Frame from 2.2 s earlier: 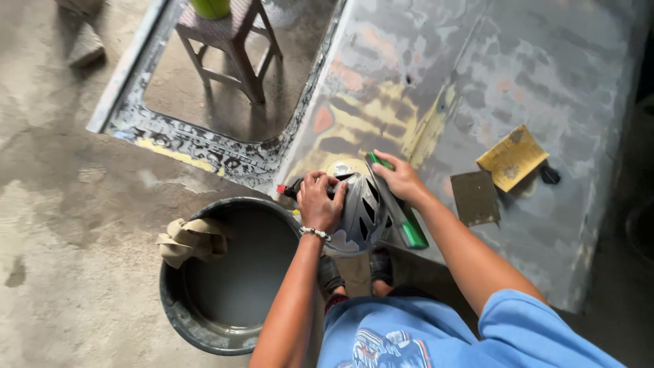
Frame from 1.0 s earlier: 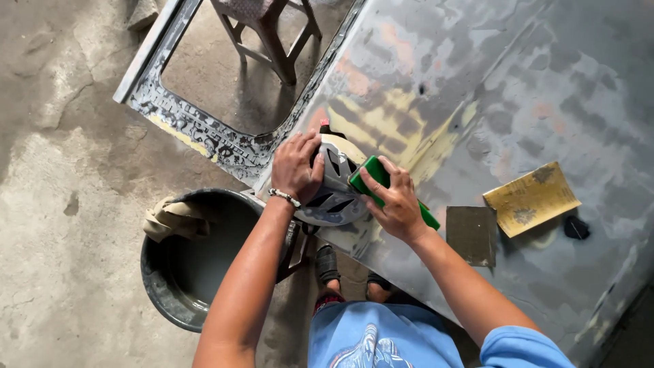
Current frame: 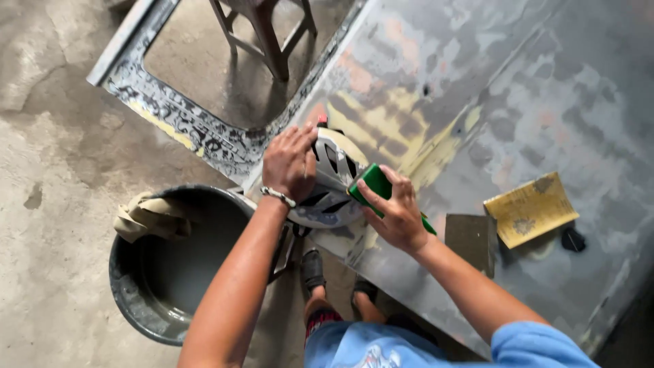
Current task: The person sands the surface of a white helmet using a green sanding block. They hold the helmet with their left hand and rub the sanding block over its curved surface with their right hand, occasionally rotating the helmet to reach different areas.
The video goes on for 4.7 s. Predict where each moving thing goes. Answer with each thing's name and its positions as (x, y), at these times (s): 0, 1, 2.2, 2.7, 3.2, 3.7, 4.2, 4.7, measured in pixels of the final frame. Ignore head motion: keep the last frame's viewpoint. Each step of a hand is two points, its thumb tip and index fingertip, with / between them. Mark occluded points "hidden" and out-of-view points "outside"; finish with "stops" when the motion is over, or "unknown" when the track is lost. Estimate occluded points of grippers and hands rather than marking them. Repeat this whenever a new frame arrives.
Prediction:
green sanding block with sandpaper: (391, 202) (394, 202) (379, 194) (373, 175) (379, 201) (377, 199) (371, 217) (373, 183)
left hand: (310, 154)/(315, 131) (308, 154)/(313, 132) (304, 151)/(310, 129) (306, 152)/(310, 131) (325, 156)/(312, 133) (322, 157)/(313, 134) (323, 157)/(313, 134) (324, 151)/(312, 130)
right hand: (362, 203)/(354, 177) (360, 198)/(351, 172) (350, 192)/(350, 162) (342, 164)/(344, 136) (360, 171)/(371, 144) (360, 160)/(370, 136) (354, 181)/(365, 155) (357, 146)/(367, 123)

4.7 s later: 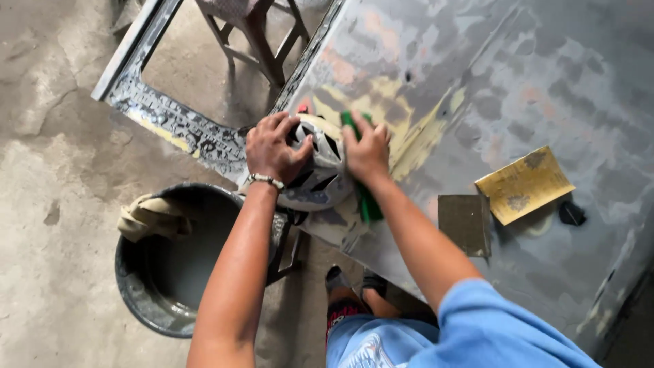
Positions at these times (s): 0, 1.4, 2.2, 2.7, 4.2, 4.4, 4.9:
white vented helmet: (310, 165) (291, 156) (295, 156) (299, 155) (303, 150) (302, 149) (298, 152)
green sanding block with sandpaper: (362, 168) (347, 189) (357, 181) (357, 189) (358, 157) (360, 187) (350, 141)
left hand: (309, 140)/(297, 121) (313, 145)/(305, 126) (313, 138)/(307, 125) (314, 137)/(310, 127) (326, 142)/(311, 112) (326, 140)/(314, 110) (321, 145)/(308, 116)
right hand: (342, 133)/(350, 110) (341, 148)/(357, 127) (354, 135)/(370, 118) (353, 149)/(368, 131) (346, 129)/(348, 106) (343, 148)/(347, 123) (337, 124)/(337, 104)

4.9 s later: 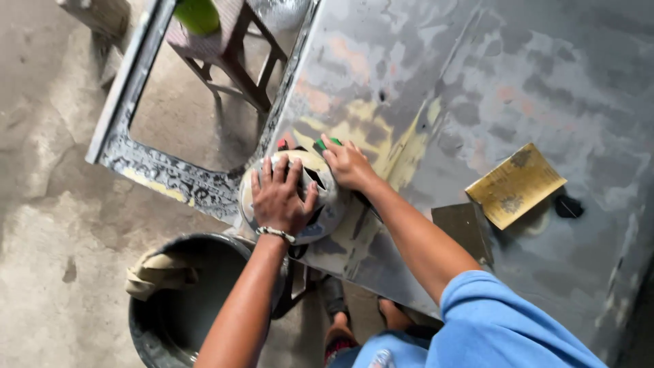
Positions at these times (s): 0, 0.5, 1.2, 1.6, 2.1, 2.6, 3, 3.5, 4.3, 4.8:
white vented helmet: (293, 196) (292, 199) (294, 196) (295, 197) (300, 195) (303, 208) (308, 209) (303, 204) (307, 196) (298, 197)
green sanding block with sandpaper: (345, 171) (350, 191) (341, 235) (359, 225) (375, 237) (358, 221) (367, 199) (350, 227) (363, 187) (345, 222)
left hand: (315, 185)/(297, 158) (313, 182)/(302, 158) (309, 174)/(302, 153) (305, 174)/(299, 164) (325, 184)/(311, 171) (326, 192)/(316, 179) (328, 195)/(317, 185) (326, 185)/(313, 175) (320, 171)/(309, 168) (315, 173)/(307, 166)
right hand: (329, 158)/(326, 137) (327, 168)/(323, 145) (330, 199)/(338, 172) (370, 190)/(375, 170) (396, 203)/(370, 195) (344, 198)/(361, 171) (358, 181)/(371, 160) (344, 193)/(363, 168) (347, 168)/(361, 147) (330, 189)/(340, 163)

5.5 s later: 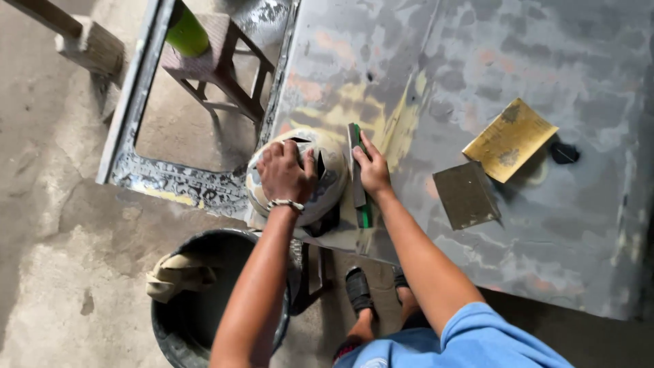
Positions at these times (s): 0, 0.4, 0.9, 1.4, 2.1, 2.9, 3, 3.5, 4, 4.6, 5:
white vented helmet: (298, 179) (305, 163) (303, 197) (340, 226) (327, 211) (322, 173) (316, 175) (315, 181) (319, 184) (318, 194) (313, 195)
green sanding block with sandpaper: (360, 176) (380, 195) (370, 172) (378, 165) (351, 190) (332, 177) (332, 215) (326, 179) (361, 230) (359, 206) (363, 211)
left hand: (311, 152)/(295, 149) (288, 155)/(281, 155) (317, 234)/(297, 220) (327, 205)/(316, 207) (295, 182)/(311, 189) (293, 149)/(312, 159) (289, 145)/(307, 152) (303, 161)/(290, 144) (284, 162)/(266, 149) (279, 180)/(262, 165) (270, 181)/(259, 169)
right hand: (355, 150)/(360, 133) (387, 165)/(371, 164) (367, 142)/(350, 133) (357, 142)/(353, 120) (323, 169)/(322, 137) (305, 154)/(301, 125) (306, 196)/(297, 168) (297, 155)/(294, 128) (335, 210)/(330, 178) (331, 203)/(326, 160) (343, 212)/(340, 153)

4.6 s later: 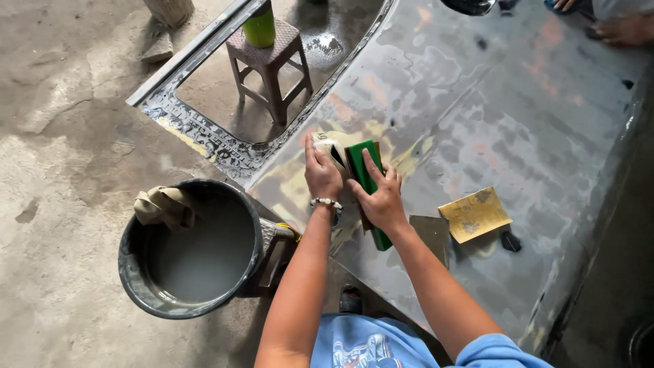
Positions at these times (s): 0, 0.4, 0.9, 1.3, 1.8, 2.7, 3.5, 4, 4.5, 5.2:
white vented helmet: (339, 176) (340, 172) (345, 187) (354, 192) (345, 190) (326, 196) (328, 197) (338, 195) (327, 194) (327, 193)
green sanding block with sandpaper: (372, 195) (378, 197) (383, 216) (394, 202) (383, 197) (367, 205) (361, 203) (383, 195) (379, 219) (379, 201)
left hand: (317, 150)/(307, 133) (317, 145)/(306, 134) (324, 173)/(321, 159) (335, 187)/(334, 170) (323, 189)/(327, 181) (307, 186)/(312, 185) (313, 181)/(324, 179) (338, 189)/(342, 176) (343, 188)/(340, 167) (344, 190)/(343, 168)
right hand: (351, 184)/(366, 151) (362, 193)/(384, 149) (370, 206)/(379, 169) (378, 188)/(387, 158) (363, 176)/(370, 145) (342, 184)/(356, 156) (346, 175)/(355, 149) (361, 165)/(375, 147) (355, 184)/(363, 158) (353, 180)/(361, 156)

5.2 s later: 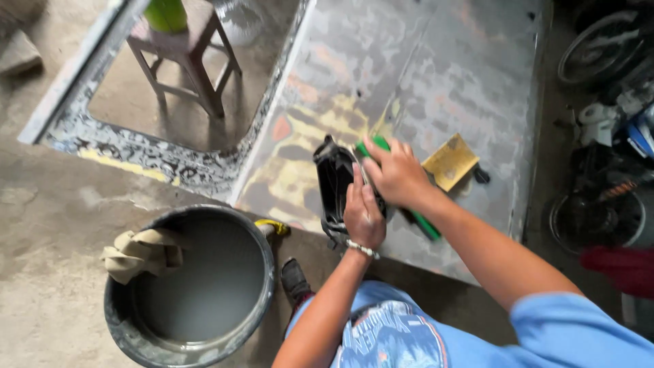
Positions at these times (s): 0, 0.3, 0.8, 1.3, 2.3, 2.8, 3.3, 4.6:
green sanding block with sandpaper: (399, 188) (399, 185) (402, 196) (402, 191) (397, 196) (407, 200) (420, 181) (404, 197)
left hand: (367, 187)/(355, 164) (378, 191)/(354, 168) (379, 195)/(360, 177) (376, 187)/(357, 165) (371, 190)/(368, 175) (379, 196)/(371, 169) (353, 186)/(348, 164) (353, 168)/(347, 152)
right hand: (367, 174)/(366, 147) (370, 165)/(365, 140) (380, 175)/(380, 141) (387, 163)/(400, 131) (359, 177)/(379, 138) (368, 169)/(385, 142) (373, 186)/(364, 156) (366, 170)/(365, 141)

